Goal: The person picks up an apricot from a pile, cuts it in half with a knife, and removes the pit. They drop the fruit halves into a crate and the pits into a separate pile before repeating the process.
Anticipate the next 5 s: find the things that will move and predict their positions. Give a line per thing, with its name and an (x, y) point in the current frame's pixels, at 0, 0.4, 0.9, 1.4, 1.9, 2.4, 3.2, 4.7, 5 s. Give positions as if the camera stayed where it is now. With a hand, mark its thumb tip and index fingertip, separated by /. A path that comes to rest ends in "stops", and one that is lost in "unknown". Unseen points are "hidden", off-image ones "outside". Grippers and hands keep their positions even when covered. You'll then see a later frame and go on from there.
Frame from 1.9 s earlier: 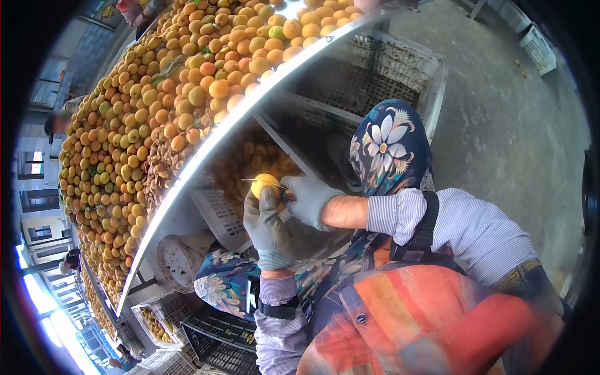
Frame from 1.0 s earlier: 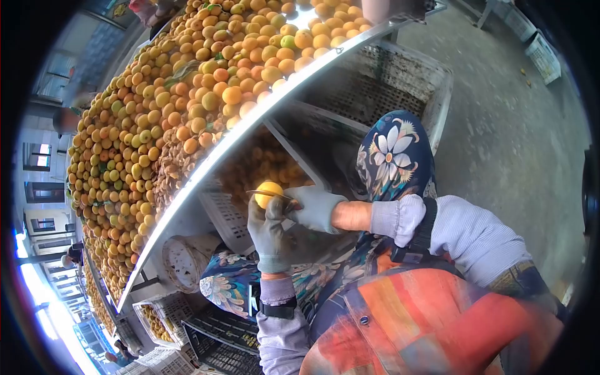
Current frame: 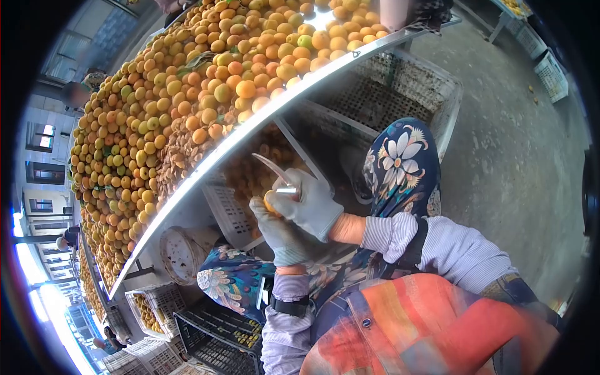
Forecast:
red-handled curved knife: (290, 187) (298, 169) (260, 215) (270, 224) (275, 196) (269, 139) (313, 103) (292, 60) (297, 40)
yellow apricot: (273, 202) (257, 210) (253, 224) (267, 228) (270, 218) (236, 171) (202, 123) hidden hidden
left hand: (259, 199)/(276, 194) (233, 210)/(266, 199) (230, 220)/(261, 213) (243, 213)/(271, 210) (245, 208)/(274, 205) (226, 167)/(248, 161) (198, 126)/(205, 115) (170, 69)/(164, 67) (210, 27)/(202, 27)
right hand: (269, 194)/(278, 193) (277, 173)/(276, 176) (252, 224)/(242, 211) (265, 231)/(261, 220) (267, 212)/(262, 203) (249, 146)/(250, 145) (291, 104)/(287, 103) (268, 73)/(262, 80) (277, 52)/(267, 55)

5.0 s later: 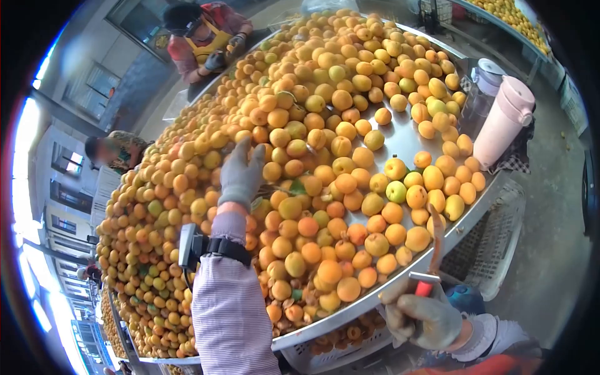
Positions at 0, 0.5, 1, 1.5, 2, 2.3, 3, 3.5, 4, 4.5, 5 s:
red-handled curved knife: (426, 280) (433, 242) (435, 249) (445, 265) (457, 248) (456, 245) (464, 246) (477, 247) (476, 252) (476, 256) (446, 267)
large yellow-orange apricot: hidden hidden hidden hidden hidden hidden hidden hidden (385, 128) (378, 153) (323, 198)
left hand: (260, 149)/(246, 139) (279, 117)/(265, 131) (290, 120)/(280, 134) (354, 160)/(343, 151) (297, 131)/(284, 127) (324, 101)/(318, 99) (392, 139)/(388, 128) (377, 97)/(363, 89) (389, 131)/(381, 126) (382, 164)/(375, 151) (330, 209)/(321, 190)
right hand: (402, 302)/(386, 298) (411, 264)/(395, 264) (417, 271)/(401, 273) (427, 288)/(408, 290) (441, 270)/(423, 274) (438, 266)/(424, 269) (451, 266)/(434, 271) (464, 266)/(450, 272) (464, 271)/(450, 275) (461, 274)/(452, 284) (431, 280)/(420, 281)

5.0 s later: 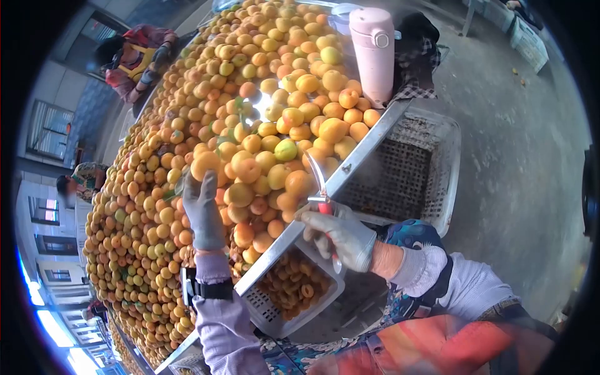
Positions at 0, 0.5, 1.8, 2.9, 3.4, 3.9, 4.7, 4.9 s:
red-handled curved knife: (323, 202) (290, 307) (296, 347) (322, 337) (328, 336) stops
large yellow-orange apricot: (206, 167) (251, 303) (271, 352) (290, 359) (295, 358) (288, 371) (280, 364) (282, 362)
left hand: (210, 174)/(207, 162) (240, 316)/(245, 290) (256, 362)/(270, 334) (297, 372)/(283, 340) (303, 371)/(288, 336) outside/(279, 346) outside/(271, 347) (282, 373)/(277, 345)
right hand: (305, 216)/(299, 219) (283, 323)/(283, 316) (296, 359)/(305, 354) (318, 349)/(321, 341) (324, 348)/(323, 341) (327, 352)/(324, 345) (322, 360)/(317, 349) (326, 356)/(321, 348)

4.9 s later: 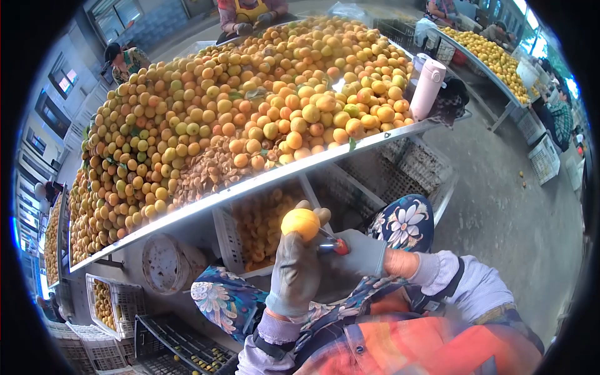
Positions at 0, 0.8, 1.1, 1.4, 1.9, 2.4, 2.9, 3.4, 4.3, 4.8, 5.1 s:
red-handled curved knife: (334, 244) (339, 244) (342, 246) (339, 242) (329, 209) (322, 200) (303, 200) (305, 202) (344, 195) (353, 200) (352, 204)
large yellow-orange apricot: (300, 225) (308, 230) (310, 234) (299, 227) (310, 232) (302, 220) (282, 229) (285, 221) (315, 252) (324, 255) (325, 252)
left hand: (297, 232)/(302, 206) (321, 240)/(308, 212) (327, 242)/(308, 215) (311, 233)/(293, 209) (322, 242)/(300, 209) (312, 222)/(298, 201) (256, 221)/(281, 224) (284, 229)/(265, 213) (327, 259)/(313, 234) (340, 259)/(326, 237) (338, 256)/(324, 233)
right hand: (325, 263)/(319, 257) (339, 260)/(333, 256) (338, 259)/(334, 254) (336, 260)/(336, 257) (310, 215)/(305, 216) (302, 203)/(302, 213) (284, 206)/(284, 207) (291, 203)/(285, 209) (320, 199)/(309, 200) (326, 201)/(315, 200) (326, 202)/(317, 199)

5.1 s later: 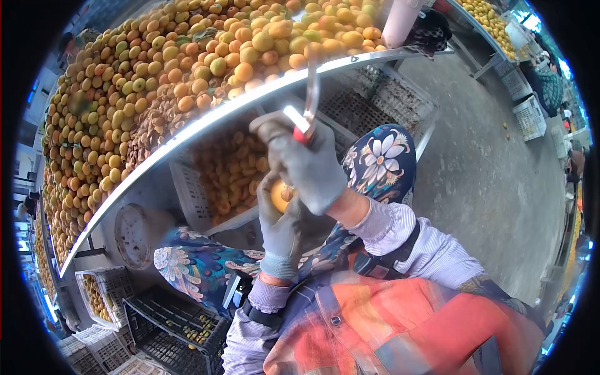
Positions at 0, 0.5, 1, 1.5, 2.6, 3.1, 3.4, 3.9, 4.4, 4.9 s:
red-handled curved knife: (305, 128) (326, 113) (371, 72) (369, 68) (305, 101) (275, 179) (274, 186) (276, 185) (279, 187) (279, 189)
large yellow-orange apricot: (283, 195) (288, 189) (233, 117) (247, 136) hidden hidden hidden hidden hidden hidden
orange apricot: hidden hidden hidden hidden (270, 85) (241, 172) (237, 181) (241, 178) (248, 172) (254, 174)
left hand: (299, 199)/(280, 172) (303, 189)/(286, 167) (214, 103)/(232, 101) (241, 119)/(245, 113) (282, 94)/(265, 69) (246, 182)/(242, 152) (237, 192)/(237, 157) (252, 188)/(243, 155) (254, 176)/(243, 156) (256, 169)/(253, 158)
right hand: (269, 127)/(258, 125) (303, 110)/(292, 109) (346, 61)/(335, 60) (352, 59)/(340, 59) (291, 108)/(289, 112) (269, 196)/(273, 196) (271, 207)/(276, 206) (274, 207)/(278, 208) (274, 207)/(281, 206) (279, 201)/(280, 198)

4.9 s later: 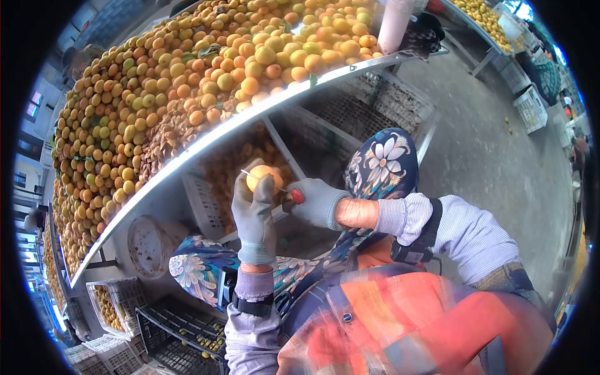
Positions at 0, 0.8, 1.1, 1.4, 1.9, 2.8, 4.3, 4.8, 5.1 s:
red-handled curved knife: (289, 194) (289, 185) (294, 173) (277, 169) (283, 165) (258, 124) (305, 125) (311, 68) (321, 91)
orange apricot: (264, 180) (268, 172) (245, 184) (260, 191) (251, 192) (227, 210) (284, 195) (206, 129) (228, 170)
left hand: (267, 176)/(263, 166) (258, 170)/(276, 168) (239, 184)/(247, 174) (255, 191)/(258, 178) (233, 195)/(252, 178) (202, 204)/(232, 190) (270, 183)/(288, 189) (195, 115)/(207, 118) (230, 165)/(235, 165)
right hand: (288, 206)/(290, 203) (287, 196)/(285, 193) (275, 193)/(275, 186) (259, 193)/(257, 177) (266, 172)/(256, 176) (234, 134)/(232, 141) (284, 122)/(274, 128) (289, 56)/(281, 62) (300, 88)/(291, 95)

